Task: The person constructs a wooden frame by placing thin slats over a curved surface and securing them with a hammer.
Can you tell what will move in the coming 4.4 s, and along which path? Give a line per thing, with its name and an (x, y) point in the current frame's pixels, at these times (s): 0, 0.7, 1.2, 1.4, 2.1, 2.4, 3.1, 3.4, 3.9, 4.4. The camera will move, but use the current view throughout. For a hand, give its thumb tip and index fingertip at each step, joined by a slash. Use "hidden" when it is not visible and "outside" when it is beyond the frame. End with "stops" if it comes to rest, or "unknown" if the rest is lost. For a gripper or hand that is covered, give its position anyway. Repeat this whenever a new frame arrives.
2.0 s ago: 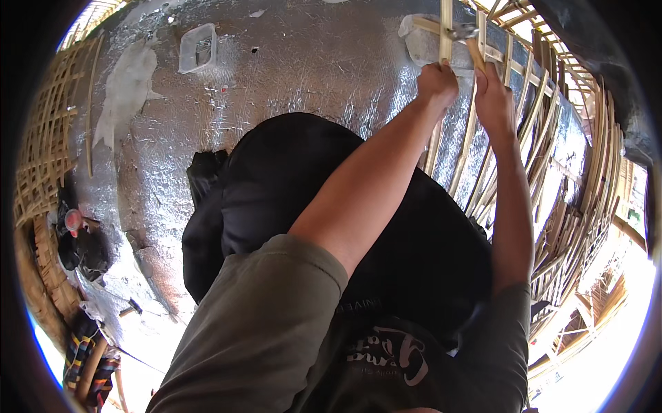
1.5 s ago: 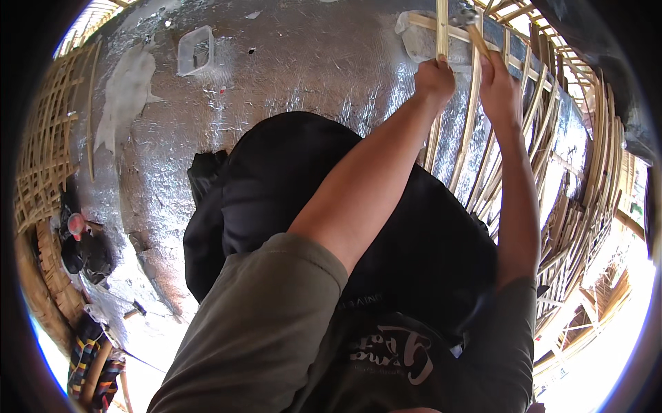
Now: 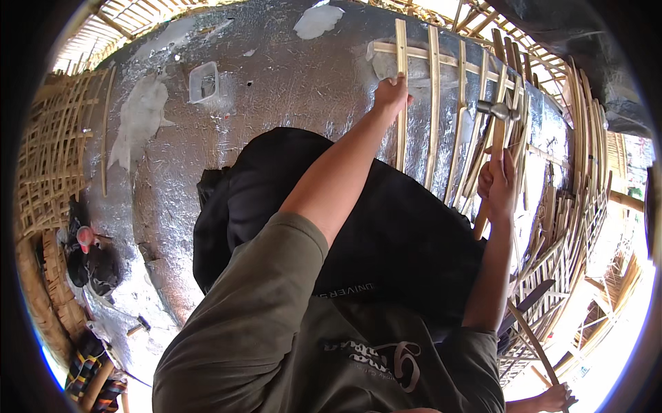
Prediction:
wooden-handled hammer: (495, 155) (492, 168) (489, 167) (482, 167) (505, 60) (494, 51) (494, 42) (495, 44) (522, 115) (534, 204)
bamboo slat frame: (459, 119) (458, 122) (458, 121) (457, 121) (458, 113) (458, 108) (460, 109) (459, 105) (466, 105) (472, 105)
left hand: (402, 73)/(402, 87) (373, 45)/(365, 58) (374, 42)/(373, 52) (370, 40)/(370, 54) (375, 41)/(373, 53) (374, 44)/(371, 55) (380, 43)/(377, 55) (385, 34)/(382, 47) (394, 31)/(389, 43) (403, 22)/(400, 34)
right hand: (496, 153)/(486, 152) (505, 155)/(491, 154) (501, 154)/(488, 153) (491, 150)/(482, 154) (498, 62)/(500, 51) (491, 56)/(490, 48) (480, 40)/(483, 38) (477, 38)/(482, 37) (510, 32)/(515, 29) (531, 207)/(528, 202)

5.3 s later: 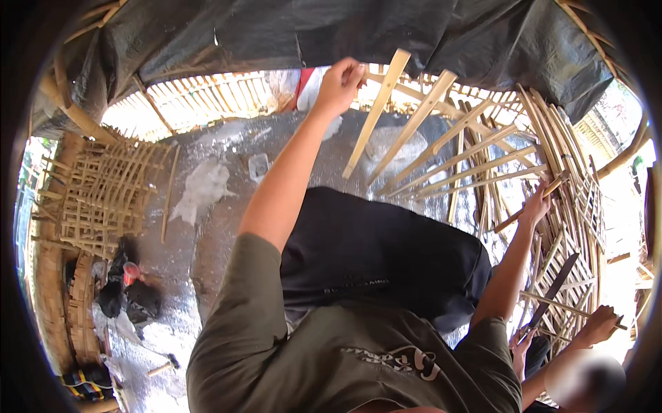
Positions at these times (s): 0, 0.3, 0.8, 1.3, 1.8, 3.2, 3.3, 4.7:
wooden-handled hammer: (534, 202) (520, 195) (497, 152) (491, 133) (510, 115) (541, 79) (543, 80) (520, 115)
bamboo slat frame: (440, 139) (431, 131) (414, 122) (388, 114) (394, 118) (429, 89) (434, 90) (441, 111)
flat grey stone block: (396, 144) (396, 144) (396, 144) (396, 144) (396, 144) (396, 144) (396, 144) (374, 141)
left hand: (363, 68)/(364, 75) (332, 81)/(335, 88) (311, 76)/(316, 83) (272, 75)/(277, 81) (258, 186)/(249, 179) (249, 183)/(246, 178) (259, 175)/(256, 170) (360, 155)/(353, 123)
right hand: (544, 179)/(541, 181) (532, 171)/(529, 170) (504, 129)/(502, 125) (504, 111)/(501, 104) (506, 92)/(505, 90) (540, 62)/(537, 59) (545, 64)/(542, 61) (538, 95)/(535, 93)

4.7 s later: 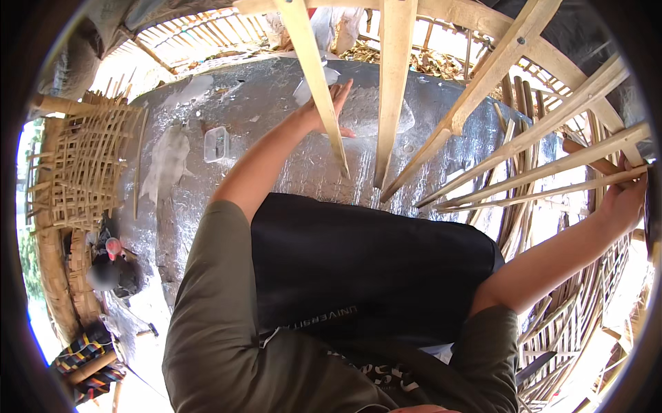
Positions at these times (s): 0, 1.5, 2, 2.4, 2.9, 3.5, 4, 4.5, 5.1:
wooden-handled hammer: (610, 170) (494, 53) (459, 80) (453, 89) (501, 132) (484, 178) (481, 186) (479, 189) (484, 183)
bamboo slat frame: (491, 88) (361, 94) (355, 112) (358, 118) (368, 117) (360, 130) stops
flat grey stone block: (374, 112) (357, 119) stops
left hand: (350, 129)/(347, 79) (262, 98)/(266, 113) (284, 112)/(283, 123) (289, 122)/(288, 127) (280, 100)/(266, 100) (310, 167)/(303, 156) (309, 169)/(301, 159) stops

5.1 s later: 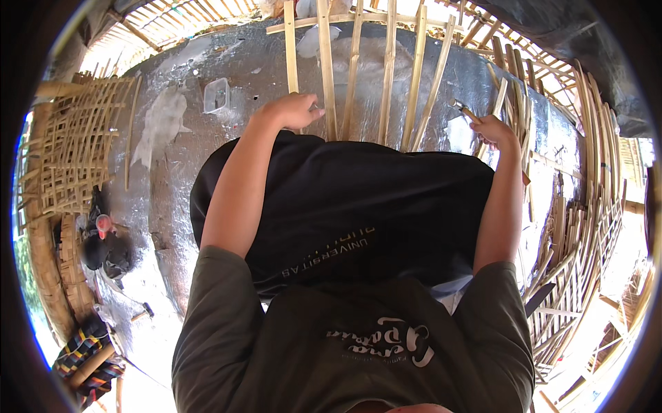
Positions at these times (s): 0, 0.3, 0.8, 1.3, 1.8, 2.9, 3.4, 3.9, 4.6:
wooden-handled hammer: (486, 132) (474, 128) (471, 129) stops
right hand: (474, 126)/(478, 132) (461, 120)/(469, 131) (455, 123)/(466, 132) (456, 122)/(464, 129) (455, 119)/(463, 127) stops

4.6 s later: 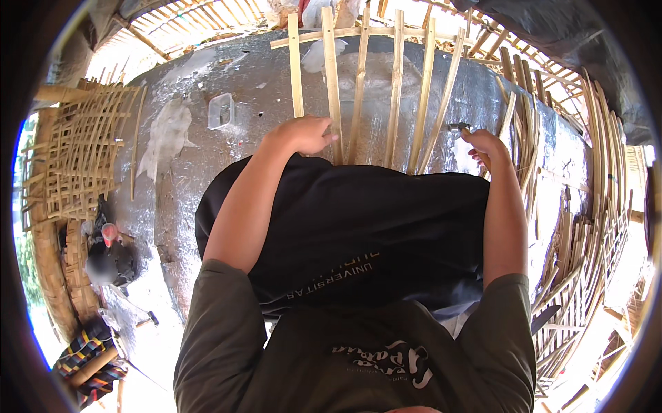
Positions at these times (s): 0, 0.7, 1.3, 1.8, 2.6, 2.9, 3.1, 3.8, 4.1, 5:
bamboo slat frame: (378, 88) (378, 88) (378, 88) (378, 88) (378, 88) (378, 88) (374, 86) (379, 84) (370, 80) (350, 55)
left hand: (335, 137)/(326, 126) (339, 142)/(332, 127) (342, 139)/(340, 104) (345, 145)/(343, 110) (342, 127)/(329, 104) (344, 94)/(316, 80) (339, 97)/(301, 87) (349, 100)/(347, 113) (342, 98)/(338, 111) (320, 45)/(322, 56)
right hand: (462, 133)/(469, 143) (462, 134)/(469, 144) (461, 136)/(468, 142) (461, 135)/(470, 142) (461, 135)/(470, 143) (460, 136)/(469, 144) (457, 135)/(466, 143) (461, 137)/(470, 142) (460, 136)/(469, 142) (463, 123)/(481, 108)

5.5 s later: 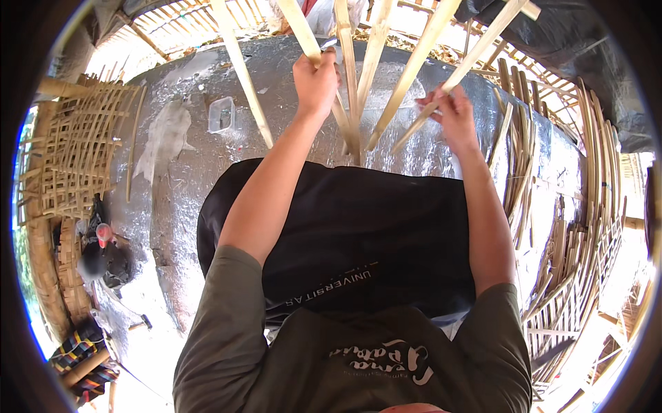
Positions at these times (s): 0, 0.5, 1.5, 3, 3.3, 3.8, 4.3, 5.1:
bamboo slat frame: (362, 67) (400, 54) (398, 36) (398, 55) (407, 61) (394, 58) (389, 54) (359, 58)
left hand: (334, 51)/(329, 61) (317, 45)/(315, 54) outside outside (233, 1)/outside (230, 0)/outside outside (207, 1)/outside
right hand: (437, 92)/(434, 92) (479, 85)/(474, 91) (467, 90)/(466, 85) (431, 149)/(447, 130) (376, 135)/(398, 102) (357, 137)/(376, 106) (415, 98)/(435, 94) (415, 114)/(438, 99)

